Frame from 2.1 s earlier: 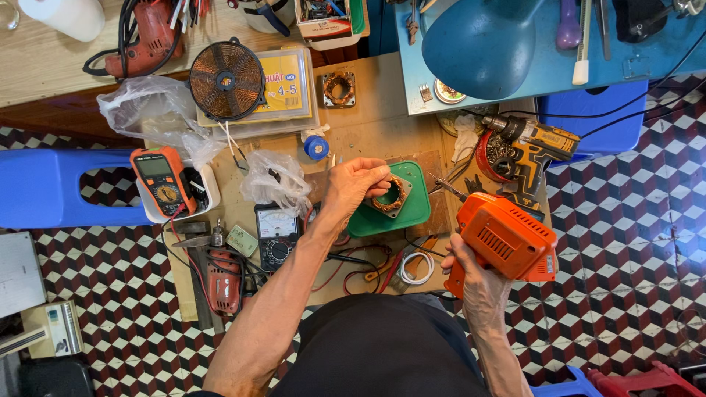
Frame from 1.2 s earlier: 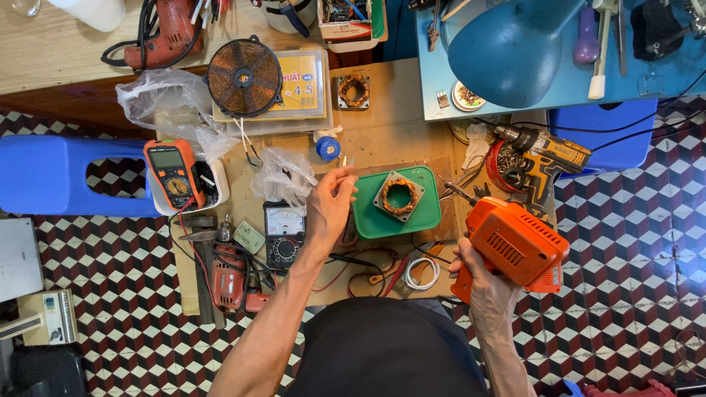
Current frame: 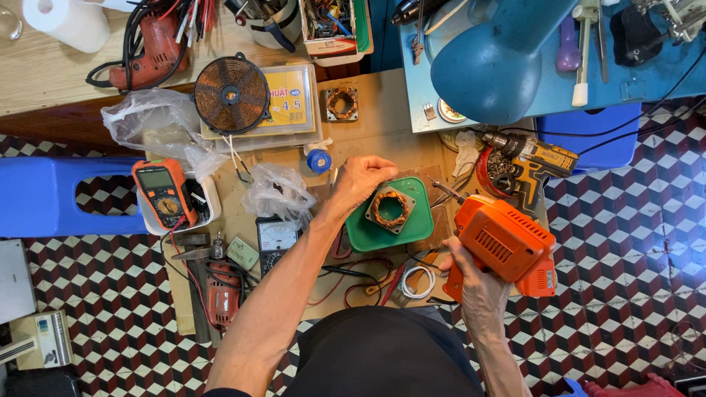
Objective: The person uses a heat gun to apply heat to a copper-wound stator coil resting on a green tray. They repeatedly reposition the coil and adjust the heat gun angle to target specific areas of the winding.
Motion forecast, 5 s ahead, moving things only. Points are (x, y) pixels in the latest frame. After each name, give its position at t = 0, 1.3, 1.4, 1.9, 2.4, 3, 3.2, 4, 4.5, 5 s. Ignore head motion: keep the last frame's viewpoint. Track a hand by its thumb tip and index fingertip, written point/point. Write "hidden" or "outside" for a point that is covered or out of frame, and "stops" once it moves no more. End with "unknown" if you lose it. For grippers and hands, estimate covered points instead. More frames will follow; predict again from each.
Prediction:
orange soldering gun: (501, 240) (489, 240) (489, 241) (489, 240) (489, 239) (509, 240) (512, 240) (501, 240) (483, 244) (485, 244)
left hand: (393, 170)/(394, 170) (388, 177)/(387, 182) (387, 178)/(387, 184) (388, 180)/(389, 186) (391, 176)/(391, 184) (401, 157)/(400, 161) (421, 166)/(396, 177) (392, 171)/(392, 166) (365, 182)/(367, 175) (375, 188)/(374, 192)
right hand: (454, 245)/(461, 235) (444, 248)/(448, 238) (444, 249)/(448, 238) (443, 252)/(448, 238) (444, 248)/(447, 236) (461, 246)/(469, 236) (463, 244)/(471, 234) (454, 247)/(459, 237) (440, 254)/(450, 236) (441, 253)/(449, 237)

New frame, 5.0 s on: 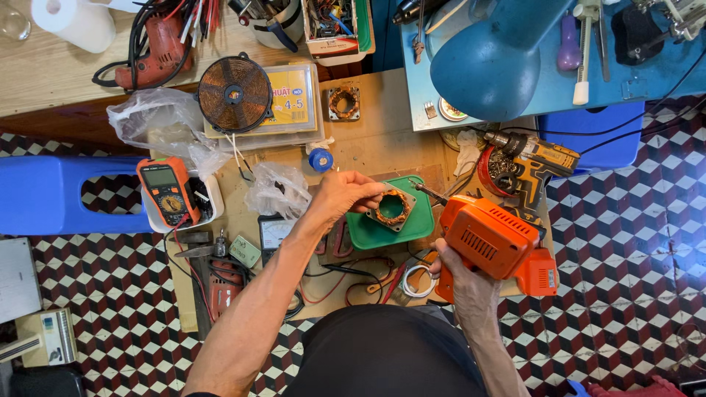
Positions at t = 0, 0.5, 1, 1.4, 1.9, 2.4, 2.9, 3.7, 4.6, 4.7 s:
orange soldering gun: (487, 239) (486, 239) (483, 239) (482, 240) (478, 238) (472, 235) (457, 229) (453, 228) (456, 227) (459, 228)
left hand: (377, 184)/(376, 188) (374, 184)/(379, 180) (376, 184)/(378, 182) (380, 185)/(384, 181) (377, 184)/(379, 178) (375, 184)/(372, 168) stops
right hand: (442, 249)/(450, 233) (443, 249)/(451, 233) (442, 249)/(451, 230) (440, 251)/(448, 232) (437, 249)/(441, 235) (432, 249)/(435, 238) (420, 245)/(425, 233) (416, 242)/(421, 233) (417, 241)/(421, 233) (423, 243)/(427, 235)

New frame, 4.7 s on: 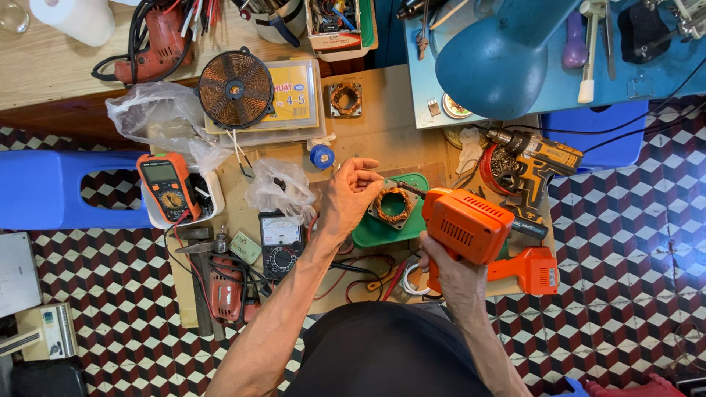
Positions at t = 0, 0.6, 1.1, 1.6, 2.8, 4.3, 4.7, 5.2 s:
orange soldering gun: (464, 227) (522, 258) (446, 240) (452, 240) stops
left hand: (381, 183)/(375, 165) (381, 181)/(375, 163) (379, 188)/(371, 170) (382, 192)/(375, 176) (383, 189)/(377, 174) (383, 189)/(378, 184) stops
right hand: (426, 241)/(430, 232) (515, 273)/(554, 265) (454, 260)/(469, 237) (450, 223)/(455, 211) (391, 191)/(388, 192) stops

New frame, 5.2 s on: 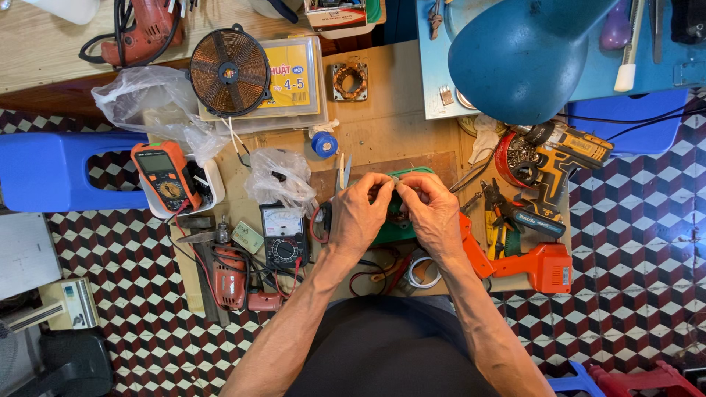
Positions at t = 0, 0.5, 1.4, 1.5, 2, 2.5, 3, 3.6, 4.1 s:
right hand: (400, 188)/(397, 190) (398, 185)/(397, 187) (460, 256)/(478, 226) (458, 258)/(479, 228) (524, 261)/(523, 264) (405, 302)/(408, 278) (470, 255)/(467, 250) (574, 234)/(576, 222) (473, 215)/(470, 202)

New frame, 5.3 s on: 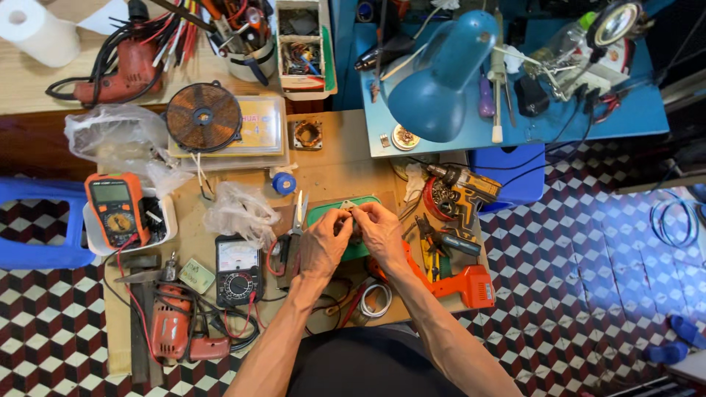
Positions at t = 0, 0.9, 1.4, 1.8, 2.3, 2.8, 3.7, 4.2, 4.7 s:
metal tweezers: (509, 104) (509, 104) (513, 92) (532, 131) (424, 231) (366, 223) (356, 219) stops
left hand: (349, 221)/(343, 216) (356, 203)/(352, 202) (352, 202)/(349, 200) (363, 203)/(358, 203) (352, 201)/(349, 201) (348, 203)/(345, 205) (344, 204)/(344, 206) (345, 203)/(345, 206) (356, 230)/(353, 229)
right hand: (356, 211)/(354, 216) (520, 127)/(526, 123) (511, 112)/(516, 115) (527, 147)/(526, 151) (415, 250)/(409, 241) (374, 235)/(363, 241) (363, 231)/(351, 235) (364, 231)/(352, 233) (364, 233)/(353, 239)

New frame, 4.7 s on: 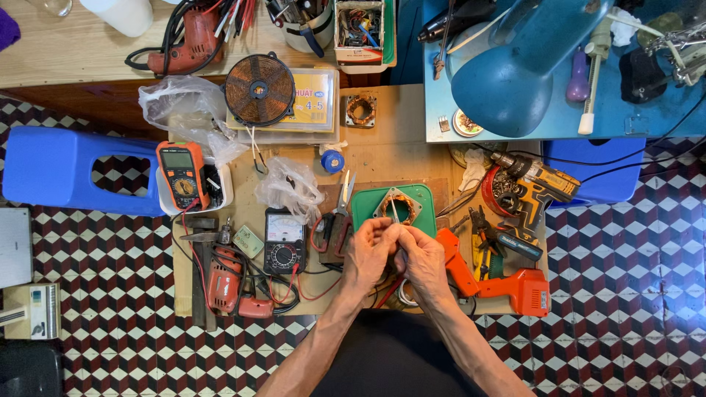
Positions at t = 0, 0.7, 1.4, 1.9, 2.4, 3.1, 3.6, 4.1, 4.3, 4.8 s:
orange soldering gun: (453, 260) (453, 260) (459, 259) (495, 249) (469, 242) (462, 238) (466, 242) (464, 241) (467, 242) (471, 243)
metal tweezers: (395, 216) (391, 247) (383, 249) (396, 243) stops
right hand: (402, 229)/(390, 233) (450, 249)/(441, 241) (460, 275)/(474, 252) (452, 258)/(453, 252) (430, 254)/(440, 241) (423, 249)/(430, 243) (425, 250)/(428, 239) stops

